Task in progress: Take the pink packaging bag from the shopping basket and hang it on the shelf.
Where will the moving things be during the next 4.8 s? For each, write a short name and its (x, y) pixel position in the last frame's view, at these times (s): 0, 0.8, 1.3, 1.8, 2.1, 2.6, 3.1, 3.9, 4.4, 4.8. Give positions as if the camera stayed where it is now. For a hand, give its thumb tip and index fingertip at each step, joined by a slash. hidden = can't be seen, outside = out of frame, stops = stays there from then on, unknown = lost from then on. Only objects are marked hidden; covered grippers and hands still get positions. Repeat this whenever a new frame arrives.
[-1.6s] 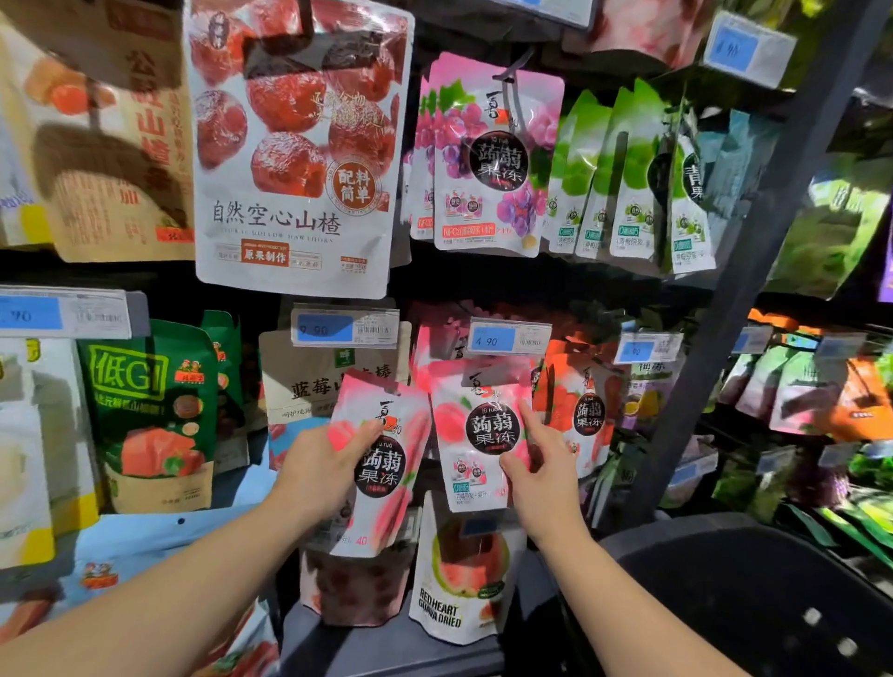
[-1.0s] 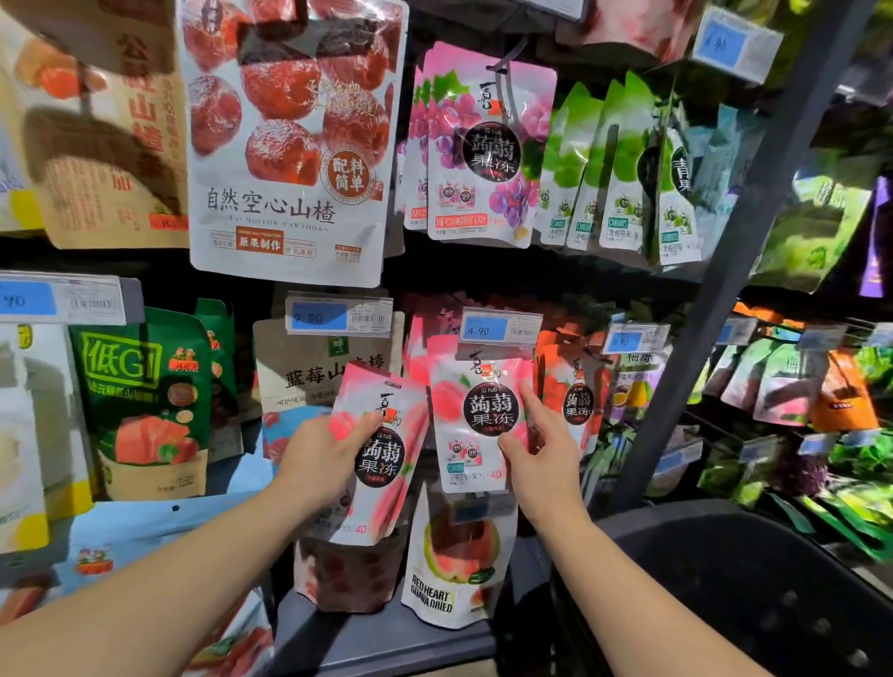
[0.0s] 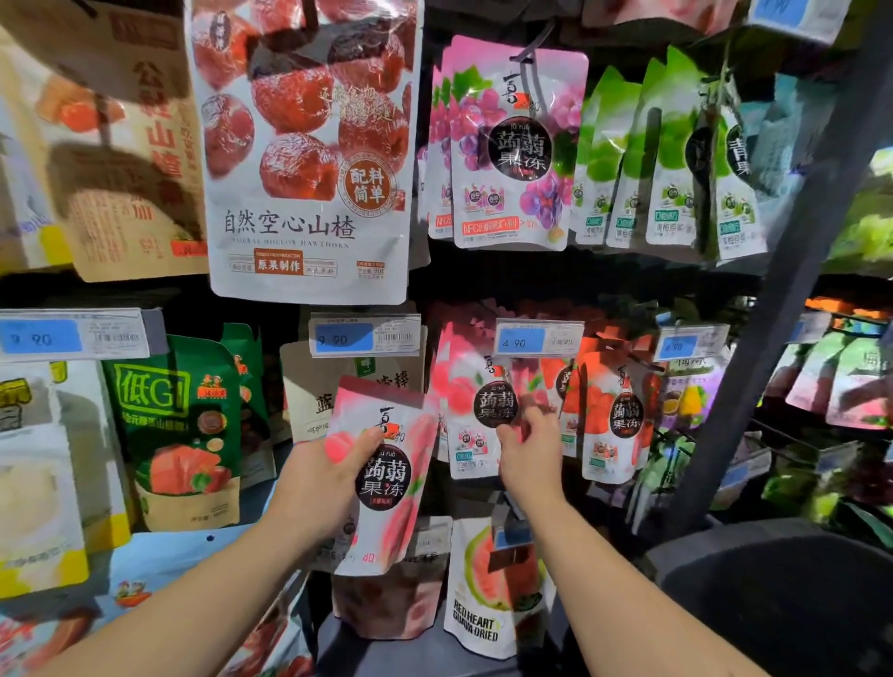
pink peach jelly pouch: (377, 476) (488, 468) (526, 437) (512, 433) (517, 432) (517, 433) (510, 433) (498, 424) (494, 413) (489, 408)
left hand: (374, 426)/(345, 483) (482, 422)/(467, 468) (493, 433)/(474, 368) (500, 444)/(466, 375) (504, 442)/(476, 369) (502, 444)/(469, 370) (500, 444)/(467, 373) (507, 426)/(451, 385) (507, 420)/(452, 384) (500, 413)/(451, 381)
right hand: (503, 427)/(507, 418) (521, 447)/(549, 380) (564, 411)/(585, 362) (545, 405)/(560, 362) (551, 400)/(566, 361) (548, 396)/(560, 360) (541, 414)/(562, 371) (504, 443)/(513, 416) (502, 428)/(537, 395) (499, 427)/(512, 423)

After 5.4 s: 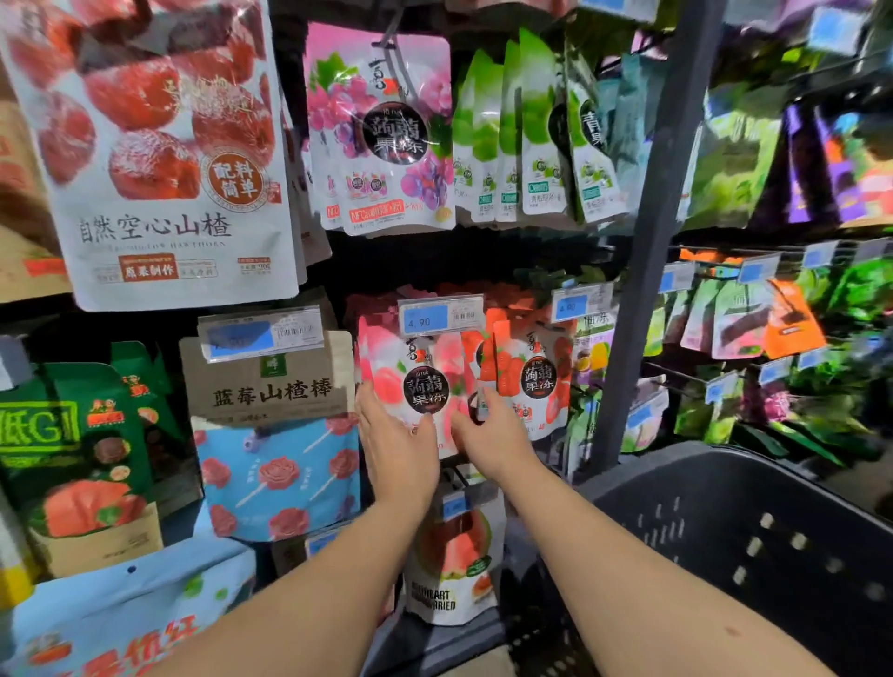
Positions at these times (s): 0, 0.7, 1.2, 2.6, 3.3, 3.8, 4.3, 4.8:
pink peach jelly pouch: (420, 391) (410, 373) stops
pink peach jelly pouch: hidden hidden hidden outside outside outside outside (725, 665)
pink peach jelly pouch: hidden hidden outside outside (666, 652) (657, 642) (693, 617) hidden
left hand: (425, 418)/(367, 385) (659, 595)/(654, 582) (743, 639)/(734, 638) outside (694, 651)/(679, 642) (684, 645)/(666, 629) (765, 599)/(720, 623) (738, 661)/(726, 654)
right hand: (457, 411)/(462, 392) outside/(806, 672) outside outside outside outside outside outside

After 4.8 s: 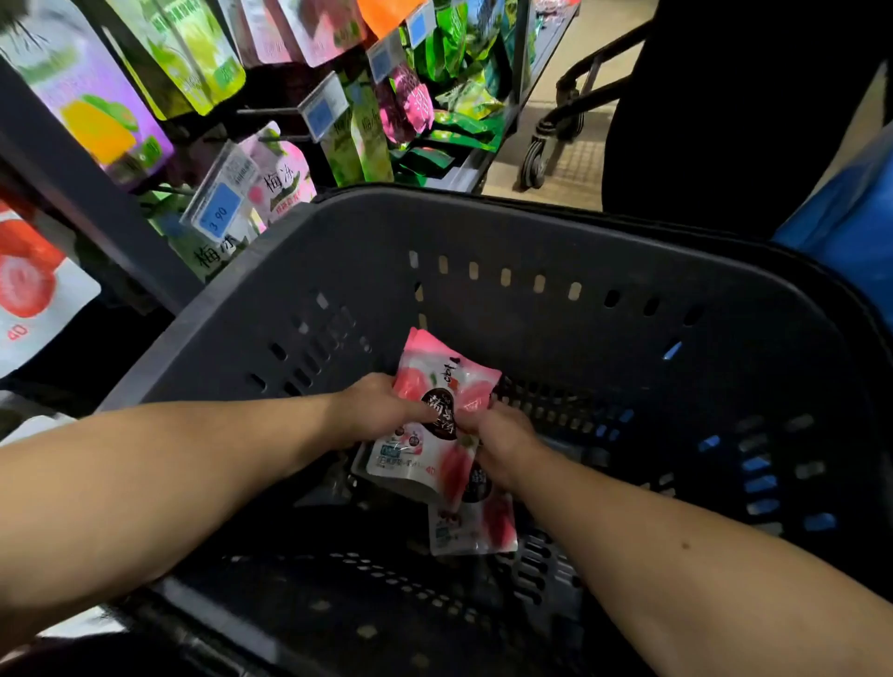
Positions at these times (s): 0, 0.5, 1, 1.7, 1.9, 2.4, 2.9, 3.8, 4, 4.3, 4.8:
pink peach jelly pouch: (473, 505) (467, 485) (494, 482) hidden hidden hidden hidden hidden hidden hidden hidden
pink peach jelly pouch: (434, 423) (413, 426) (407, 384) hidden hidden hidden outside outside outside outside hidden
left hand: (438, 417)/(429, 417) (415, 420)/(400, 420) (414, 378)/(380, 381) unknown
right hand: (454, 427)/(454, 415) (451, 494)/(509, 478) (474, 483)/(501, 459) (276, 387)/(383, 308) unknown

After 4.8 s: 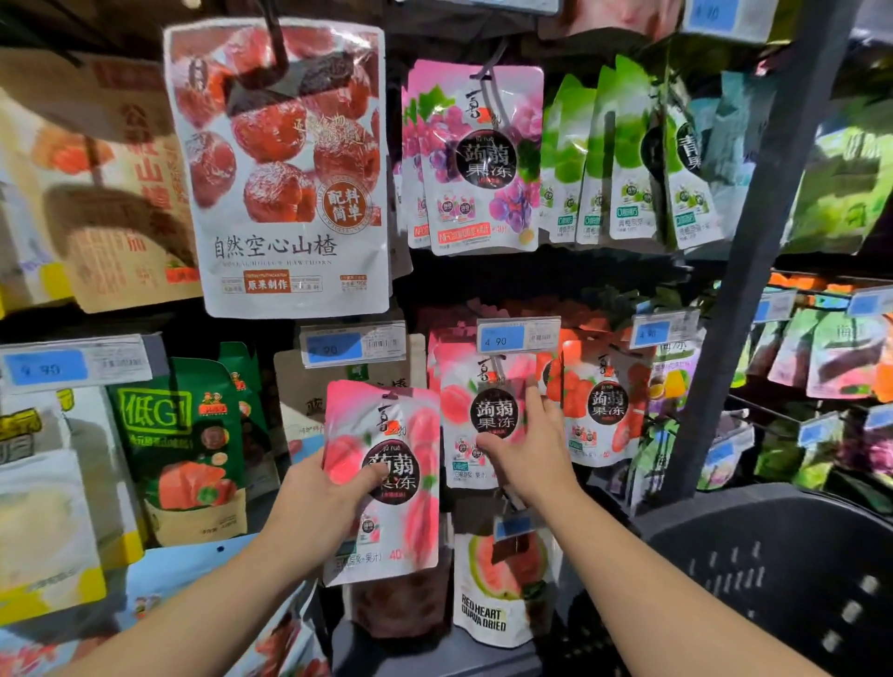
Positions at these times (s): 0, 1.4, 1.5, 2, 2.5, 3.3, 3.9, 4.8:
pink peach jelly pouch: (382, 479) (509, 435) (510, 432) (505, 426) (487, 422) (499, 368) hidden hidden
pink peach jelly pouch: hidden (398, 476) (396, 476) (393, 482) (391, 478) (491, 472) (512, 431) (505, 431)
left hand: (382, 462)/(363, 470) (404, 436)/(394, 483) (400, 435)/(382, 485) (397, 441)/(372, 488) (395, 440)/(381, 483) (482, 435)/(472, 474) (490, 426)/(483, 413) (500, 433)/(428, 400)
right hand: (478, 429)/(531, 376) (535, 426)/(545, 413) (535, 424)/(544, 412) (522, 410)/(545, 385) (474, 443)/(517, 400) (547, 407)/(540, 418) (528, 391)/(540, 386) (510, 432)/(540, 391)

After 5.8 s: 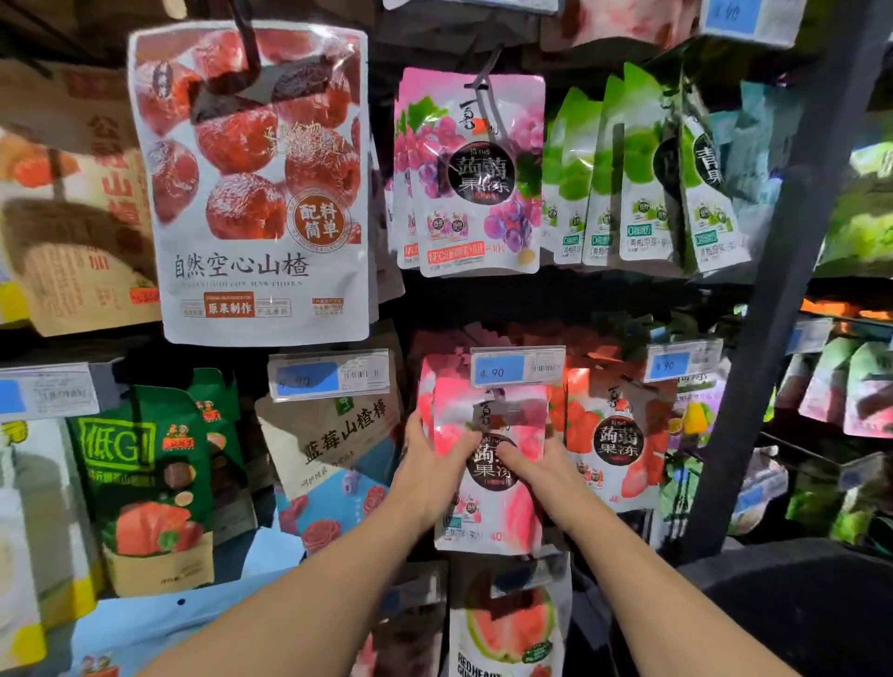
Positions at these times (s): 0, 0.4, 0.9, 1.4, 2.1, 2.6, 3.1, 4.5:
left hand: (485, 428)/(434, 402) (469, 419)/(432, 407) (473, 415)/(433, 410) (477, 422)/(436, 413) (514, 519)/(437, 440) (509, 491)/(437, 433) (474, 453)/(426, 431) (425, 356)/(444, 378)
right hand: (495, 439)/(519, 402) (486, 439)/(480, 442) (491, 438)/(495, 409) (498, 435)/(514, 416) (538, 543)/(523, 490) (506, 525)/(507, 485) (514, 521)/(528, 449) (493, 427)/(508, 392)

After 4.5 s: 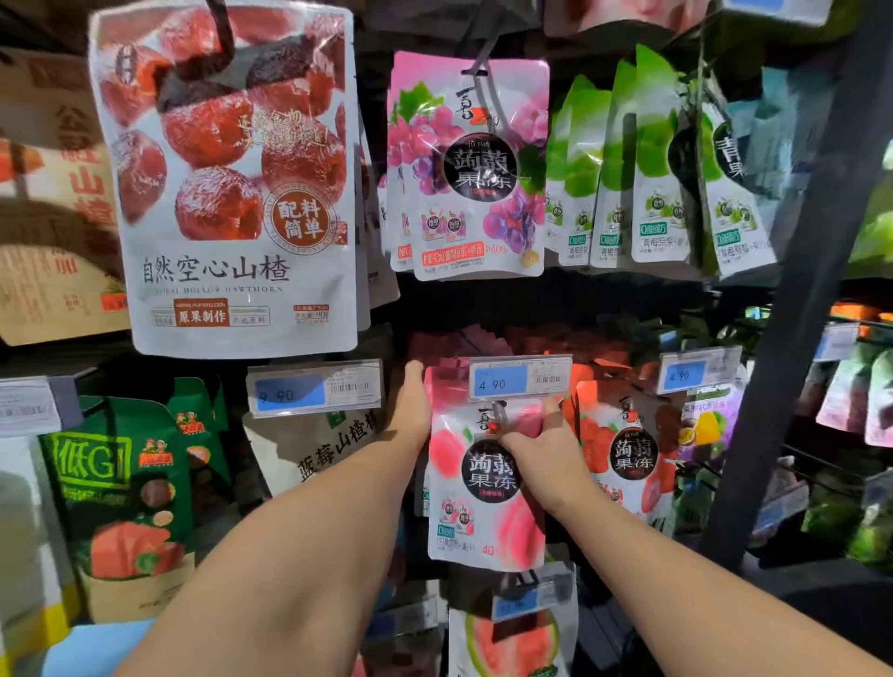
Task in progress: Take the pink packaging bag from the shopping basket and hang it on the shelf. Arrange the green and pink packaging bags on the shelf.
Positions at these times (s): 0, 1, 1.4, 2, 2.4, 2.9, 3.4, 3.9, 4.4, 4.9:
red and white jelly pouch: (628, 452) (628, 452) (628, 452) (632, 453) (619, 446) (616, 442) (600, 449) (605, 446) (609, 449) (624, 454)
left hand: (422, 363)/(443, 385) (424, 369)/(435, 395) (437, 412)/(425, 397) (616, 477)/(608, 440) (599, 401)/(544, 391) (568, 380)/(525, 407) (548, 388)/(551, 419) (564, 365)/(568, 398) (559, 367)/(559, 377) (578, 368)/(567, 367)
right hand: (494, 440)/(511, 402) (529, 471)/(556, 410) (529, 499)/(559, 430) (649, 479)/(659, 453) (635, 471)/(661, 431) (637, 453)/(645, 432) (624, 449)/(624, 434) (629, 428)/(635, 421) (644, 404)/(651, 388) (649, 396)/(655, 380)

